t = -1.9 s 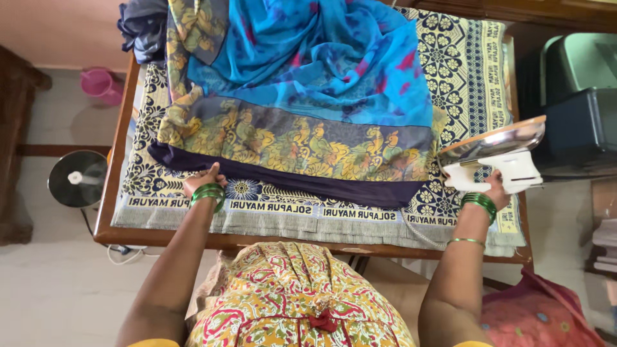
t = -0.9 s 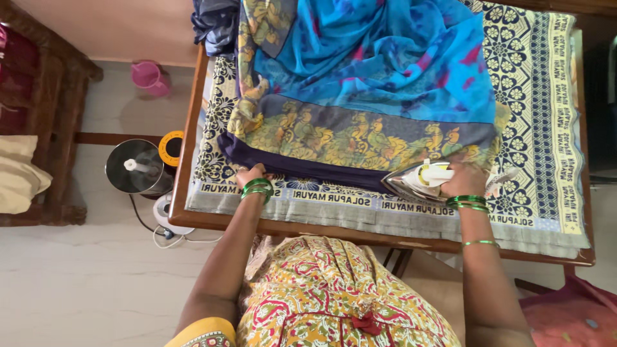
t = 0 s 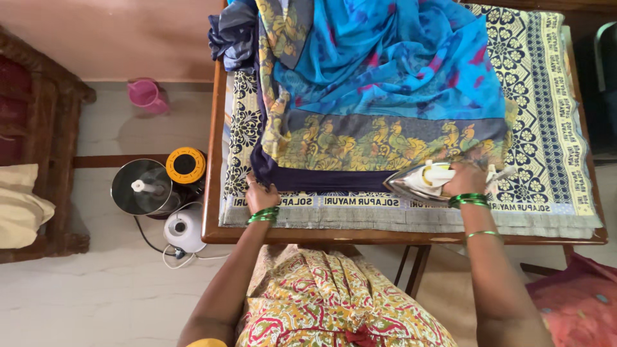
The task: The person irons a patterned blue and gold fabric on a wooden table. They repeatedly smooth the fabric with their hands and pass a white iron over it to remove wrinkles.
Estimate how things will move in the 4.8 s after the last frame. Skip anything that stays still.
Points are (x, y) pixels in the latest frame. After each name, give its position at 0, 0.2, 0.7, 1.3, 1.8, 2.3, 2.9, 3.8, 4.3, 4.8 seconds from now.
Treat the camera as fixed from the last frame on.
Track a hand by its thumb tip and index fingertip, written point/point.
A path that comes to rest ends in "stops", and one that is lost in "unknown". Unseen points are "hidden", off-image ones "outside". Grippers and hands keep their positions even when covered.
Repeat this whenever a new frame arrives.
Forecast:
white clothes iron: (435, 182) (408, 180) (392, 182) (454, 178) (428, 184) (420, 179) (396, 186) (446, 178) (414, 187) (393, 187)
left hand: (271, 185)/(251, 172) (272, 188)/(246, 168) (266, 188)/(250, 174) (274, 185)/(278, 176) (274, 186)/(285, 177) (262, 191)/(286, 172) (264, 191)/(277, 167) (322, 191)/(324, 189) (301, 193)/(303, 190) (263, 181)/(267, 178)
right hand: (445, 180)/(451, 168) (420, 178)/(423, 168) (405, 177)/(404, 171) (462, 170)/(472, 163) (438, 173)/(443, 168) (426, 171)/(436, 167) (401, 176)/(406, 172) (457, 170)/(459, 166) (416, 178)/(427, 174) (398, 177)/(405, 174)

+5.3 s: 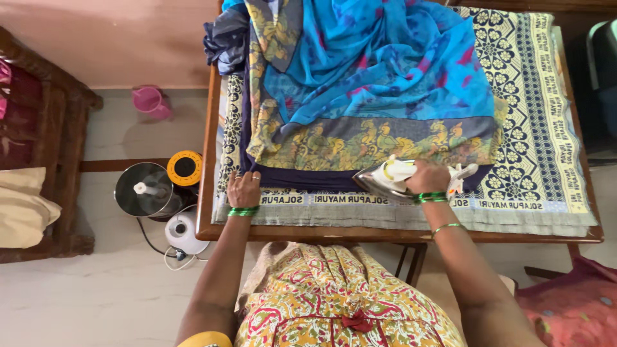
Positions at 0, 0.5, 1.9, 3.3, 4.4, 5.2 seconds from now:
white clothes iron: (402, 179) (335, 176) (428, 179) (335, 179) (386, 170) (326, 176)
blue and gold patterned fabric: (368, 93) (368, 93) (368, 93) (381, 89) (381, 80) (375, 86)
left hand: (252, 178)/(256, 176) (252, 179)/(256, 177) (294, 193)/(291, 189) (279, 169)/(269, 171) (255, 155)/(249, 153) (248, 157)/(239, 153)
right hand: (406, 169)/(416, 165) (341, 166)/(344, 161) (435, 170)/(444, 164) (325, 189)/(343, 167) (374, 179)/(394, 164) (315, 184)/(335, 165)

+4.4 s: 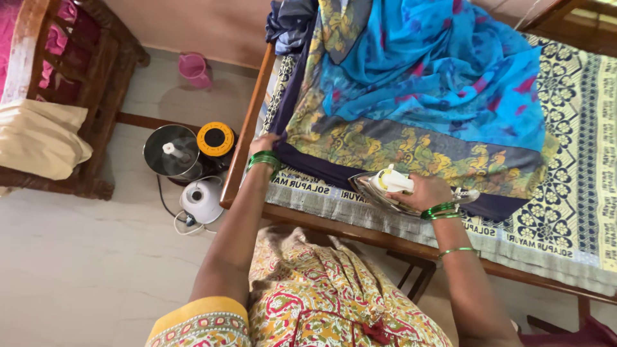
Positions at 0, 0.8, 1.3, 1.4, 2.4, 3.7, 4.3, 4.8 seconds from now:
white clothes iron: (401, 192) (339, 183) (315, 178) (326, 178) (386, 194) (387, 202) (398, 208) (371, 189)
blue and gold patterned fabric: (417, 101) (413, 106) (404, 110) (404, 104) (412, 107) stops
left hand: (274, 145)/(270, 142) (268, 146)/(260, 139) (268, 138)/(261, 134) (275, 139)/(270, 137) (287, 181)/(293, 180) (327, 190)/(325, 164) (300, 189)/(301, 182) (291, 186)/(297, 184)
right hand: (387, 197)/(411, 187) (327, 188)/(351, 174) (299, 185)/(325, 170) (310, 186)/(336, 171) (375, 200)/(395, 185) (377, 208)/(399, 200) (386, 210)/(410, 200) (359, 196)/(381, 182)

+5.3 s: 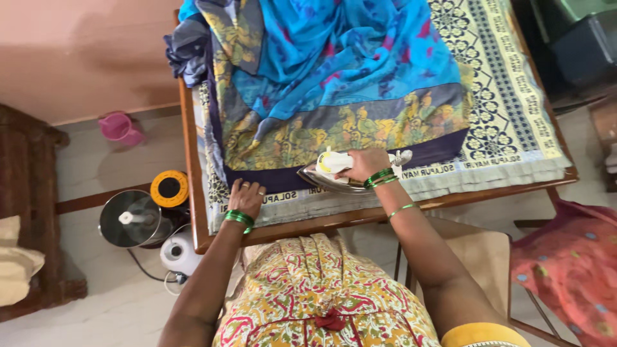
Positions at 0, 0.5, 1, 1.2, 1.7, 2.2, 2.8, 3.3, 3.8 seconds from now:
white clothes iron: (345, 171) (410, 169) (452, 158) (435, 156) (418, 150) (380, 161) (398, 153) (322, 167) (370, 160)
left hand: (259, 194)/(261, 191) (239, 175)/(241, 173) (266, 182)/(269, 172) (274, 179)/(271, 172) (250, 183)/(252, 179) (243, 178)/(244, 177) (230, 187)/(234, 181) (231, 187)/(231, 178) (296, 187)/(283, 163)
right hand: (335, 178)/(353, 159) (401, 175)/(416, 156) (442, 162)/(466, 143) (427, 162)/(447, 140) (414, 155)/(430, 142) (392, 156)/(383, 148) (398, 161)/(411, 145) (330, 172)/(330, 160) (369, 166)/(379, 156)

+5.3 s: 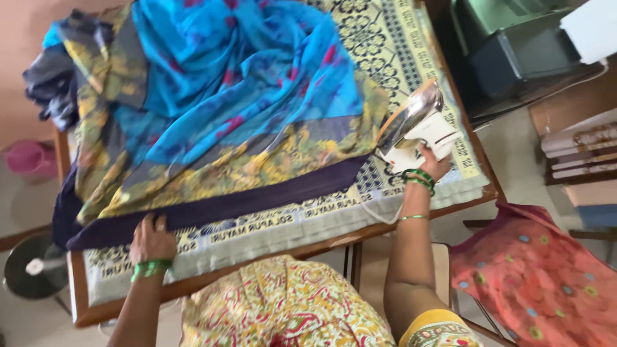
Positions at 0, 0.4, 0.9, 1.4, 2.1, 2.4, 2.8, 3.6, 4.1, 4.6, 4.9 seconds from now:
white clothes iron: (417, 130) (417, 146) (421, 154) (421, 154) (421, 154) (421, 154) (421, 154) (328, 180) (274, 189) (237, 182) (195, 189)
blue and gold patterned fabric: (227, 111) (227, 111) (220, 109) (219, 118) (220, 125) (224, 123) (211, 125) (211, 125) (208, 115) (186, 117) (192, 113)
left hand: (168, 232)/(163, 218) (165, 228)/(162, 224) (166, 216)/(157, 205) (153, 245)/(140, 241) (139, 222)/(130, 222) (143, 214)/(133, 213) (199, 204)/(192, 192) (147, 210)/(124, 208) (126, 222)/(112, 224) (97, 214)/(88, 227) (102, 215)/(92, 217)
right hand: (421, 146)/(436, 135) (413, 153)/(426, 149) (325, 200)/(323, 184) (308, 199)/(304, 184) (330, 161)/(336, 155) (373, 163)/(378, 162) (428, 174)/(447, 181) (338, 174)/(349, 167) (282, 180)/(286, 174) (245, 170)/(246, 163) (202, 183)/(203, 173)

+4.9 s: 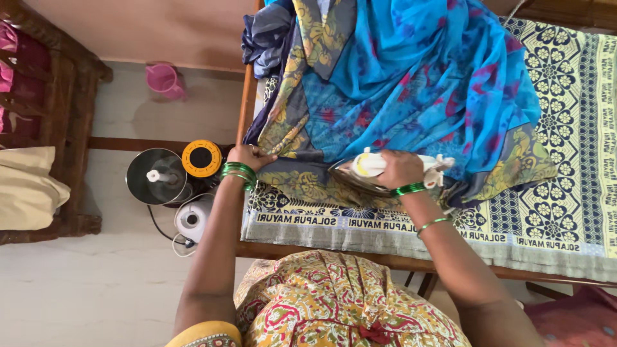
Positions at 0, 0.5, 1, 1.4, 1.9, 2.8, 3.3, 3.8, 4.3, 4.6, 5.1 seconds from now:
white clothes iron: (379, 172) (380, 174) (452, 181) (440, 186) (400, 181) (308, 167) (387, 179) (423, 184) (386, 183) (433, 188) (438, 196)
blue and gold patterned fabric: (400, 102) (404, 98) (405, 97) (405, 97) (403, 94) (406, 88) (403, 96) stops
left hand: (276, 160)/(263, 158) (271, 161)/(262, 156) (359, 210)/(361, 182) (320, 171)/(309, 157) (297, 166)/(280, 158) (261, 136)/(254, 136) (323, 194)/(320, 174) (305, 192)/(295, 163) (349, 186)/(325, 149) (349, 191)/(329, 155) (334, 188)/(310, 154)
right hand: (377, 167)/(382, 158) (384, 167)/(385, 161) (451, 174)/(459, 168) (426, 191)/(440, 171) (377, 188)/(394, 168) (290, 173)/(315, 160) (370, 180)/(393, 165) (406, 188)/(428, 172) (361, 183)/(385, 168) (413, 187)/(438, 176) (420, 194)/(444, 181)

